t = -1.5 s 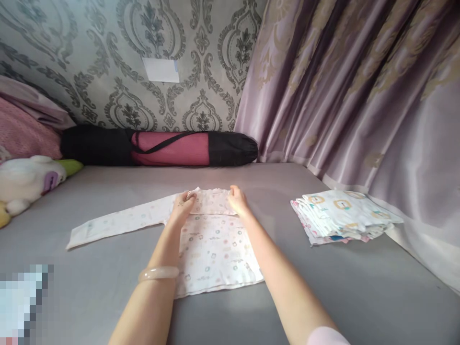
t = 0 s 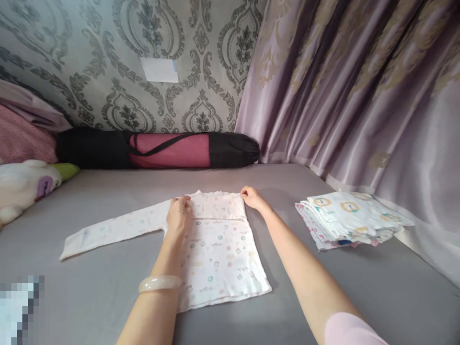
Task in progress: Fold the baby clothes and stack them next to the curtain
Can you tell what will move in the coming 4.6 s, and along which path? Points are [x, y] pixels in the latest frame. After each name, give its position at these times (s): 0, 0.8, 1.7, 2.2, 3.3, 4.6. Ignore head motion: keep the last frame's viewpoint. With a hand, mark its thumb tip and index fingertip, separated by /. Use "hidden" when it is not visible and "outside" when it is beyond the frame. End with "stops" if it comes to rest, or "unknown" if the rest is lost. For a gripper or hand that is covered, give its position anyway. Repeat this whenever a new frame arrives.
white patterned baby shirt: [213, 244] [210, 247] [213, 249] [204, 256] [211, 252] [207, 249]
left hand: [186, 205]/[190, 199] [207, 205]/[200, 196] [220, 210]/[209, 192] [259, 322]/[271, 289] [264, 317]/[272, 278] [246, 294]/[251, 272]
right hand: [242, 195]/[240, 196] [219, 206]/[228, 195] [263, 239]/[258, 235] [265, 283]/[255, 264] [301, 290]/[296, 259] unknown

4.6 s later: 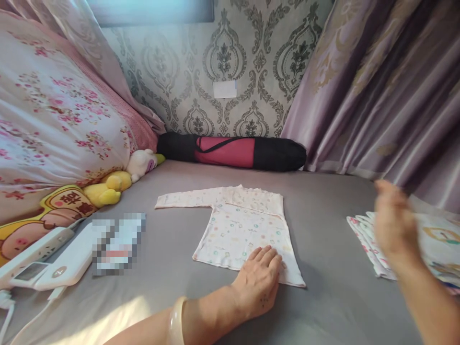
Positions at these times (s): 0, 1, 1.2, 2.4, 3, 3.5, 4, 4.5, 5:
left hand: [277, 279]/[284, 263] [170, 195]/[165, 196] [169, 200]/[166, 198] [167, 185]/[162, 187] [242, 161]/[241, 165] [222, 194]/[222, 186] [232, 195]/[227, 190] [234, 194]/[226, 189] [240, 200]/[233, 191]

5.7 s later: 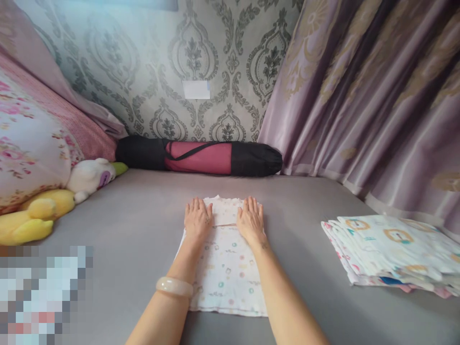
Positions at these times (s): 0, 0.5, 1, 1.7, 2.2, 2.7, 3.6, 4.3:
white patterned baby shirt: [226, 251] [226, 251] [224, 246] [223, 248] [223, 252] [227, 253] [226, 263] [229, 252]
left hand: [210, 206]/[202, 201] [213, 209]/[201, 202] [198, 202]/[198, 197] [194, 250]/[195, 228] [174, 291]/[174, 267] [163, 301]/[175, 285] [153, 313]/[181, 307] [183, 234]/[184, 234]
right hand: [239, 209]/[242, 199] [240, 211]/[248, 202] [256, 202]/[253, 198] [266, 252]/[260, 240] [277, 312]/[271, 293] [293, 308]/[272, 305] [302, 326]/[271, 319] [283, 241]/[276, 236]

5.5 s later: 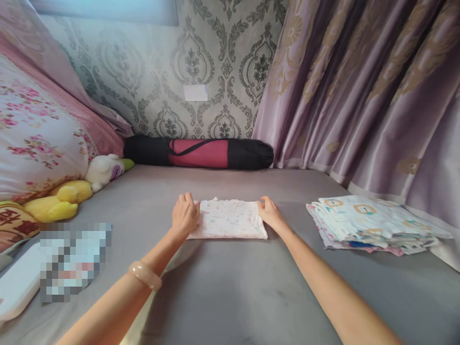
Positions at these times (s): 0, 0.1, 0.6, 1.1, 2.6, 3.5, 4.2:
left hand: [198, 202]/[194, 199] [206, 206]/[203, 200] [223, 215]/[222, 205] [223, 216]/[223, 206] [214, 214]/[211, 204] [206, 214]/[202, 205] [219, 215]/[218, 205]
right hand: [259, 203]/[260, 199] [257, 203]/[256, 198] [227, 218]/[224, 205] [227, 217]/[224, 205] [238, 215]/[237, 202] [246, 214]/[248, 203] [231, 216]/[230, 203]

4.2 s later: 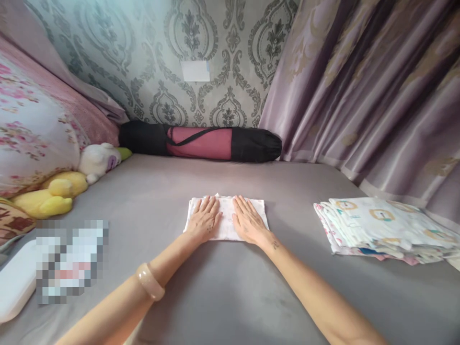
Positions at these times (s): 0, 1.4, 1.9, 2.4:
left hand: [221, 214]/[220, 202] [207, 203]/[208, 201] [209, 198]/[209, 200] [213, 199]/[216, 192]
right hand: [233, 216]/[232, 201] [251, 205]/[249, 203] [254, 199]/[251, 201] [249, 202]/[244, 193]

